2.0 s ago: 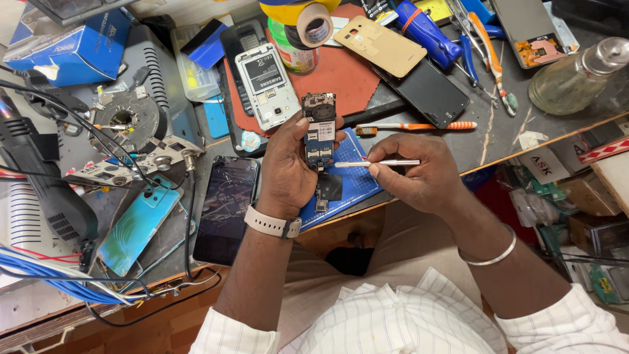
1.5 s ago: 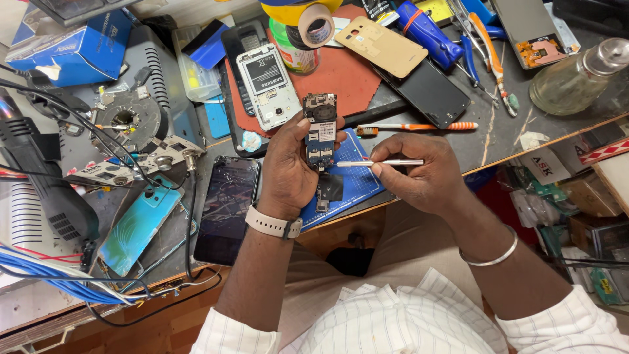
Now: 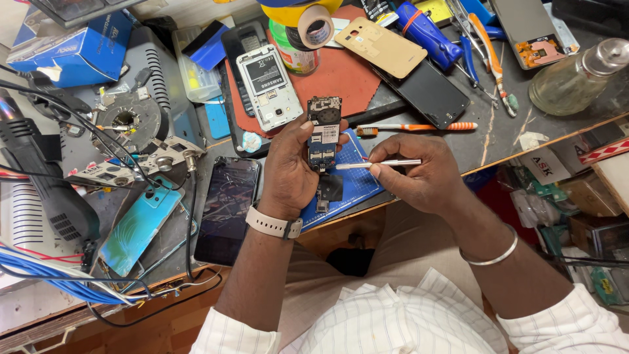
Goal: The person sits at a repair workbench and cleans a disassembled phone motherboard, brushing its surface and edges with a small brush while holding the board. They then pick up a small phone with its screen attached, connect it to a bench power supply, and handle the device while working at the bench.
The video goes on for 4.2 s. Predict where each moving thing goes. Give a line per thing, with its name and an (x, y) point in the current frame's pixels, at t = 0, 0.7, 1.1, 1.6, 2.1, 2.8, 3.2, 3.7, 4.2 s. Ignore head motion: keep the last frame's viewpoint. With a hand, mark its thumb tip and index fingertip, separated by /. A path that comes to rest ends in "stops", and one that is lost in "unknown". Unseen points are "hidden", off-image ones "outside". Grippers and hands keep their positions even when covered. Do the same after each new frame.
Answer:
phone motherboard with small screen: (323, 134) (320, 132) (321, 133) (320, 133) (319, 132) (319, 132) (318, 132) (305, 124) (309, 127)
orange and white toothbrush: (417, 127) (417, 127) (417, 127) (417, 127) (417, 127) (417, 127) (417, 127) (417, 127) (387, 130)
left hand: (307, 123)/(330, 110) (301, 120)/(325, 110) (302, 121)/(325, 109) (301, 121)/(325, 110) (299, 120)/(322, 110) (299, 121)/(322, 110) (296, 121)/(320, 110) (281, 119)/(304, 101) (289, 119)/(310, 103)
right hand: (376, 171)/(375, 163) (374, 171)/(377, 165) (373, 171)/(374, 163) (374, 173)/(375, 165) (374, 172)/(377, 165) (375, 171)/(376, 163) (381, 169)/(384, 164) (391, 175)/(379, 165) (396, 133)/(395, 130)

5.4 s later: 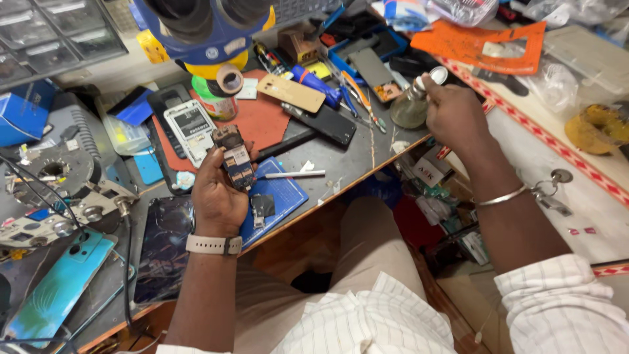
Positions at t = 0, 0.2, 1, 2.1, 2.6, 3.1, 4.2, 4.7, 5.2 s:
orange and white toothbrush: (444, 150) (444, 150) (290, 160) (286, 147) (276, 156) (287, 148) (282, 153) (306, 134) (296, 134)
left hand: (216, 151)/(230, 138) (215, 152)/(230, 139) (214, 150)/(231, 140) (203, 149)/(235, 140) (206, 149)/(238, 141) (206, 151)/(231, 139) (207, 151)/(234, 138) (202, 147)/(228, 134) (199, 149)/(231, 139)
right hand: (431, 97)/(424, 73) (432, 98)/(424, 76) (271, 175)/(254, 174) (273, 167)/(260, 170) (264, 177)/(257, 176) (275, 173)/(261, 173) (277, 175)/(261, 178) (290, 146)/(277, 148) (279, 152)/(268, 154)

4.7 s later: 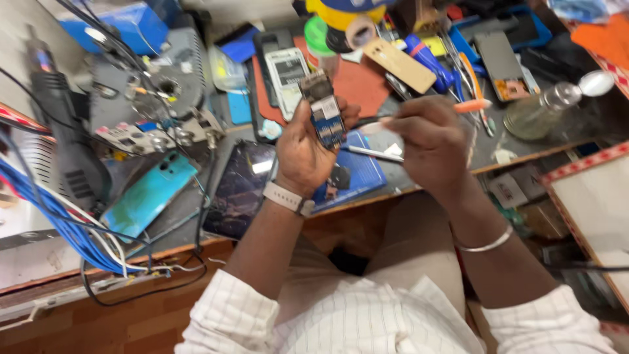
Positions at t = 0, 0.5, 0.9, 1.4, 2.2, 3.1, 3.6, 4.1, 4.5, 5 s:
phone motherboard with small screen: (323, 110) (320, 111) (305, 112) (312, 120) (336, 264) outside outside outside outside (453, 228)
orange and white toothbrush: (425, 116) (408, 114) (436, 111) (416, 142) stops
black Karbonn phone battery: hidden hidden hidden hidden hidden hidden hidden outside outside (451, 235)
left hand: (299, 102)/(329, 95) (296, 103)/(331, 100) (283, 106)/(310, 96) (287, 111)/(314, 104) (337, 258)/(342, 249) outside outside outside (567, 349)/outside (430, 193)/(470, 223)
right hand: (395, 124)/(383, 123) (380, 128)/(370, 127) (412, 116)/(408, 109) (471, 157)/(460, 148) (360, 234)/(363, 219) outside unknown

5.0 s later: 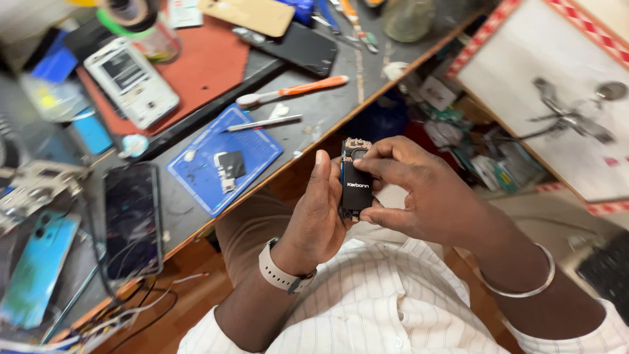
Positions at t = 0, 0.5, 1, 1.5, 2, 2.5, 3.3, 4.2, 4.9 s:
phone motherboard with small screen: (354, 177) (280, 202) (250, 218) (227, 180) (157, 240) outside outside outside outside
black Karbonn phone battery: (358, 184) (288, 205) (256, 220) (239, 183) hidden hidden hidden hidden hidden
left hand: (314, 151)/(371, 162) (229, 191)/(293, 175) (199, 199)/(270, 190) (223, 210)/(232, 151) (164, 267)/(153, 234) outside outside outside outside
right hand: (369, 220)/(357, 165) (307, 235)/(275, 185) (276, 266)/(244, 198) (253, 233)/(232, 156) (238, 254)/(220, 187) outside (90, 318)/(91, 293) outside unknown

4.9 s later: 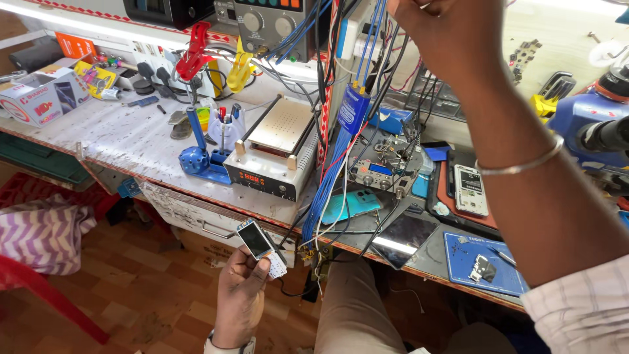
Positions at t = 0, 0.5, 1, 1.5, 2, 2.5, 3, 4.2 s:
phone motherboard with small screen: (261, 249) (261, 251) (265, 252) (254, 259) (242, 265) (263, 261) (331, 236) (366, 250)
dark cable with gold plug: hidden hidden hidden hidden hidden (367, 175) (381, 190) (610, 341)
left hand: (266, 260)/(265, 248) (266, 263)/(265, 255) (268, 262)/(269, 251) (257, 271)/(256, 261) (245, 276)/(246, 266) (268, 278)/(267, 266) (337, 249)/(335, 232) (366, 259)/(366, 255)

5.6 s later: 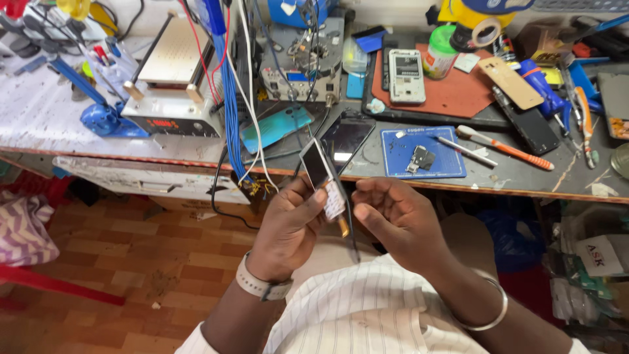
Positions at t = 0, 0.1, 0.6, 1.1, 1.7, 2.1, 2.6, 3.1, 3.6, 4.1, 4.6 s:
phone motherboard with small screen: (322, 178) (327, 183) (335, 188) (345, 192) (347, 193) (321, 177) (351, 193) stops
black Karbonn phone battery: hidden hidden (339, 193) (350, 195) (353, 194) hidden hidden hidden hidden hidden hidden
dark cable with gold plug: (346, 232) (329, 240) (330, 257) (345, 250) (351, 251) (333, 227) (352, 237) stops
left hand: (321, 191)/(327, 180) (319, 197)/(336, 185) (322, 211)/(348, 195) (335, 209)/(352, 195) (339, 205)/(359, 194) (324, 195)/(323, 178) (349, 210)/(347, 192) (354, 210)/(353, 195) stops
right hand: (362, 210)/(358, 187) (359, 222)/(359, 177) (338, 236)/(350, 178) (349, 231)/(348, 194) (357, 236)/(355, 201) (366, 210)/(360, 186) (361, 214)/(353, 203) (363, 216)/(357, 204) (364, 215)/(357, 206) (364, 214)/(359, 205) (363, 215)/(353, 206)

